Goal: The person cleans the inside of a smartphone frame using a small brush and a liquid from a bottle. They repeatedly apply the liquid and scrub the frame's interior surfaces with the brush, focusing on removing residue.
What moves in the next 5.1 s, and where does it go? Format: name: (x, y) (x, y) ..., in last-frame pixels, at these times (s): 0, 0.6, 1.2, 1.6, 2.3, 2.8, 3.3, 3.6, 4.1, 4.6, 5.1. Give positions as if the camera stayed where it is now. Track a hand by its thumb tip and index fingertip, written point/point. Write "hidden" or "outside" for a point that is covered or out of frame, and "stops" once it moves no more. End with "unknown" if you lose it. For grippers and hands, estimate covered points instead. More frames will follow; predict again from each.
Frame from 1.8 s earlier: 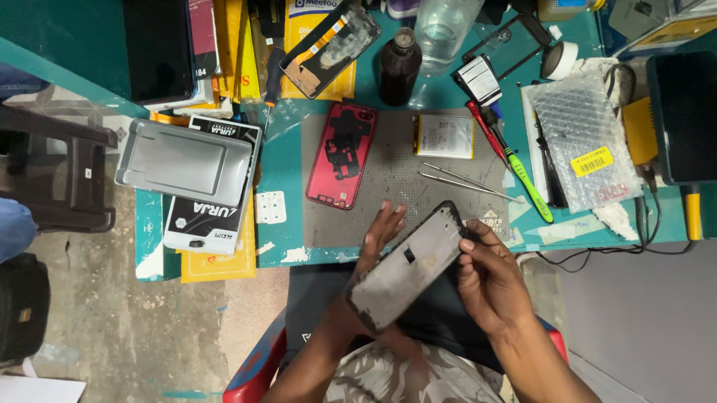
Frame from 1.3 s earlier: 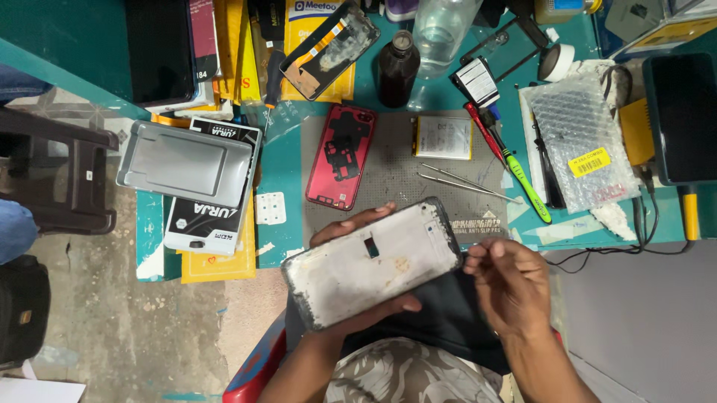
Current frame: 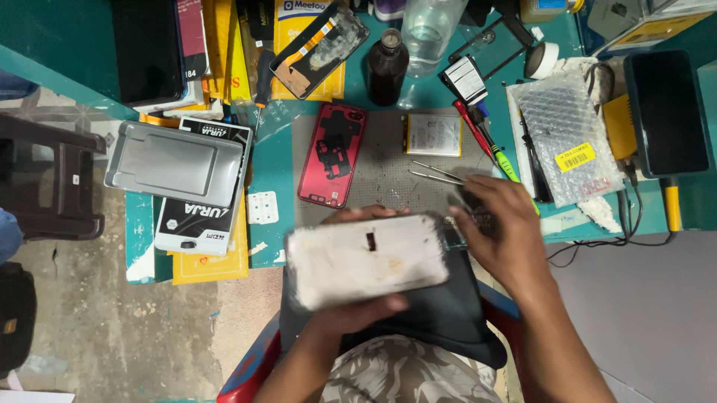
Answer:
grey smartphone frame: (367, 262) (354, 200) (349, 207) (368, 197) (374, 195) (389, 198) (387, 197) (384, 194) (384, 194) (369, 193) (371, 190)
metal tweezers: (450, 179) (436, 224) (421, 272) (439, 243) (436, 239) (447, 231) (439, 225) (436, 219) (457, 224) (438, 226) (428, 232)
left hand: (401, 307)/(357, 209) (305, 181)/(363, 139) (304, 234)/(376, 137) (307, 188)/(377, 129) (322, 174)/(384, 130) (336, 174)/(396, 135) (339, 173)/(395, 134) (339, 171)/(393, 131) (337, 172)/(394, 132) (322, 175)/(374, 126) (328, 174)/(375, 124)
right hand: (461, 214)/(470, 192) (464, 186)/(475, 172) (450, 284)/(437, 265) (458, 268)/(447, 247) (457, 269)/(445, 238) (465, 257)/(455, 230) (456, 257)/(448, 228) (452, 252)/(444, 221) (456, 234)/(469, 212) (448, 248)/(450, 226) (445, 261)/(436, 233)

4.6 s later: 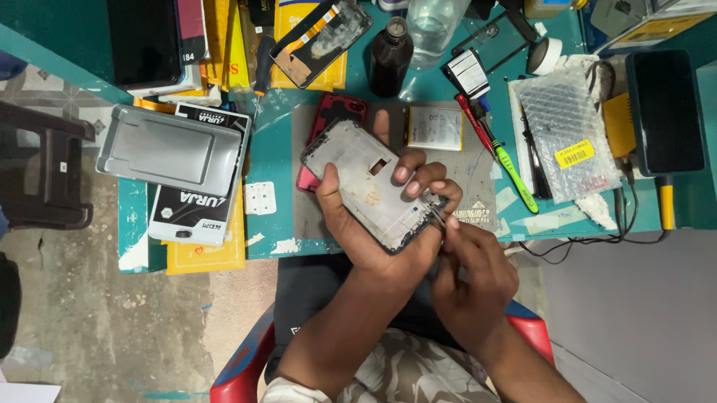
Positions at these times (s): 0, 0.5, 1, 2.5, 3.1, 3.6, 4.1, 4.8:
grey smartphone frame: (373, 186) (374, 183) (390, 183) (371, 194) (416, 332) (397, 321) (438, 337) (394, 318)
metal tweezers: (441, 221) (430, 227) (434, 226) (511, 254) (504, 260) (551, 257) (516, 263) (589, 272)
left hand: (326, 167)/(380, 118) (332, 166)/(380, 116) (348, 160)/(399, 120) (343, 212)/(390, 122) (428, 280)/(461, 249) (397, 276)/(449, 255) (458, 312)/(483, 262) (449, 350)/(407, 270)
right hand: (450, 243)/(453, 221) (446, 257)/(438, 228) (454, 254)/(443, 226) (484, 241)/(481, 232) (460, 257)/(470, 256) (499, 239)/(495, 235) (479, 235)/(492, 232) (558, 236)/(538, 258)

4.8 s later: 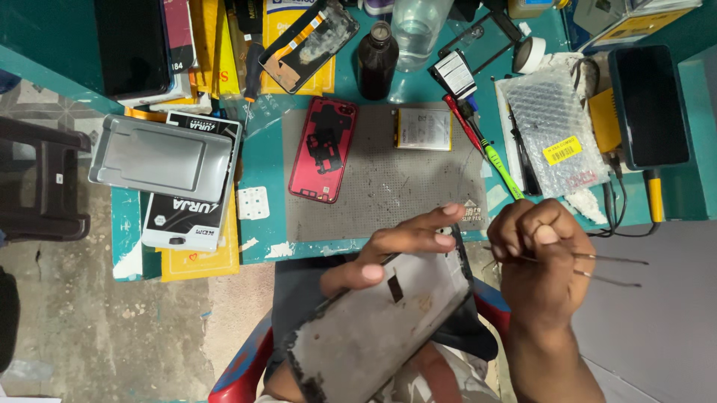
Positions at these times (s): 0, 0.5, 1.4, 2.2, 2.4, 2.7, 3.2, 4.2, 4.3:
grey smartphone frame: (381, 319) (391, 335) (423, 330) (376, 314) (375, 318) (385, 322) (389, 315) (354, 298) (356, 302)
metal tweezers: (577, 264) (547, 254) (503, 247) (553, 232) (532, 231) (517, 242) (497, 237) (520, 254) (518, 256)
left hand: (436, 349)/(392, 271) (420, 294)/(459, 270) (453, 315)/(453, 285) (383, 297)/(376, 272) (392, 299)/(379, 278) (452, 366)/(397, 288) (408, 271)/(408, 247) (363, 297)/(359, 249) (362, 298)/(361, 249)
right hand: (545, 230)/(527, 252) (487, 233)/(493, 227) (469, 244)/(487, 233) (532, 232)/(521, 254) (492, 234)/(495, 238) (474, 248)/(476, 244) (473, 245)/(472, 249) (477, 255)/(479, 255) (468, 261)/(472, 256)

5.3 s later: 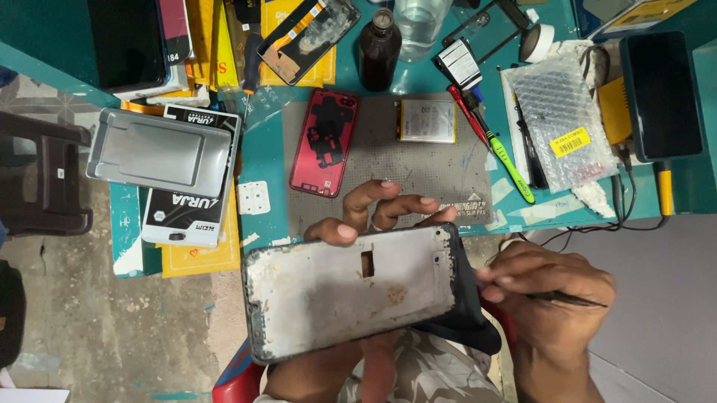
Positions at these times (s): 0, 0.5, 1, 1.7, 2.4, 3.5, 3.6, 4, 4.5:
grey smartphone frame: (353, 292) (355, 291) (366, 218) (384, 211) (381, 213) stops
metal tweezers: (555, 297) (565, 291) (487, 200) (452, 182) (442, 183) (445, 182) (445, 182) (433, 175) (469, 200)
left hand: (356, 323)/(355, 239) (335, 283)/(358, 238) (427, 252)/(361, 181) (434, 225)/(384, 169) (433, 229)/(397, 179) (430, 231)/(385, 176) (431, 229)/(384, 176) (434, 232)/(382, 175) (431, 236)/(378, 173)
right hand: (486, 290)/(506, 291) (501, 274)/(509, 269) (481, 211)/(489, 205) (426, 200)/(417, 179) (418, 206)/(403, 176) (418, 209)/(403, 180) (421, 209)/(406, 182) (435, 203)/(420, 167) (453, 210)/(421, 169)

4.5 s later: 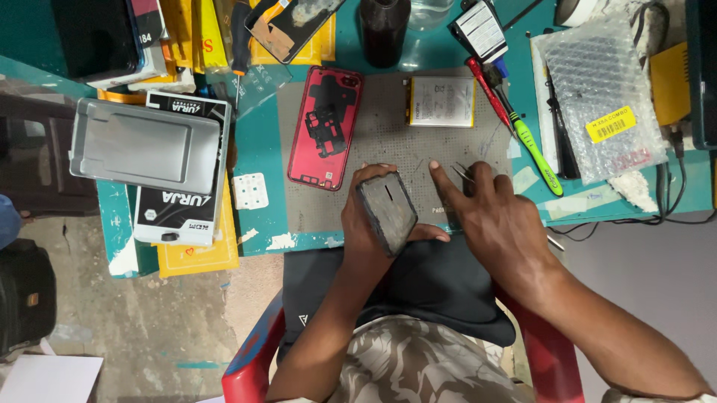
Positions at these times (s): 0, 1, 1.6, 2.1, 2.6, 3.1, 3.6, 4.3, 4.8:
metal tweezers: (493, 197) (474, 215) (463, 213) (462, 209) (456, 210) (454, 209) (455, 215) (463, 212) (461, 209)
left hand: (446, 239)/(387, 170) (449, 237)/(391, 177) (446, 233)/(388, 177) (445, 228)/(386, 173) (444, 229)/(388, 175) (443, 223)/(389, 175) (445, 227)/(389, 174) (442, 230)/(389, 173) (441, 222)/(391, 174)
right hand: (474, 207)/(438, 161) (467, 235)/(449, 211) (463, 236)/(438, 210) (457, 234)/(433, 207) (454, 236)/(434, 209) (452, 231)/(434, 207) (460, 235)/(436, 215) (454, 232)/(436, 210) (461, 235)/(434, 205)

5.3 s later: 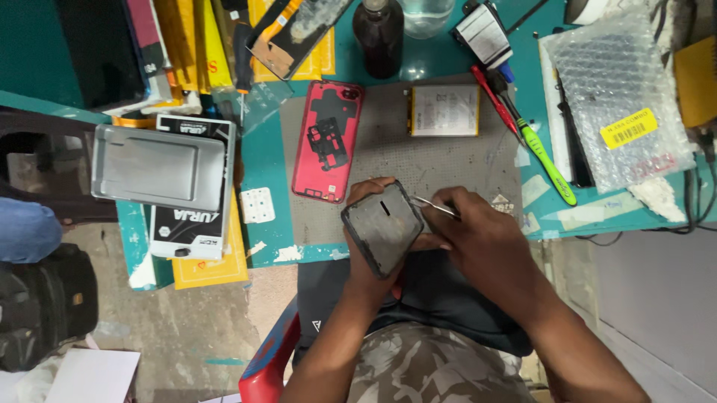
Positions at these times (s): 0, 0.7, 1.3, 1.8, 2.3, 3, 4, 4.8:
grey smartphone frame: (382, 228) (382, 227) (384, 229) (357, 294) (371, 351) (411, 350) (337, 359) (326, 377)
metal tweezers: (448, 212) (451, 212) (455, 219) (507, 226) (495, 273) (451, 276) (582, 306) (525, 263)
left hand: (443, 243)/(384, 189) (443, 242)/(383, 186) (441, 242)/(397, 193) (453, 317)/(375, 225) (394, 315)/(410, 259) (415, 291)/(389, 297) (432, 379)/(347, 292) (422, 367)/(314, 329)
right hand: (446, 238)/(429, 211) (447, 238)/(429, 211) (456, 244)/(430, 218) (471, 228)/(515, 198) (443, 281)/(498, 247) (448, 273)/(468, 261) (544, 286)/(590, 308) (475, 263)/(529, 233)

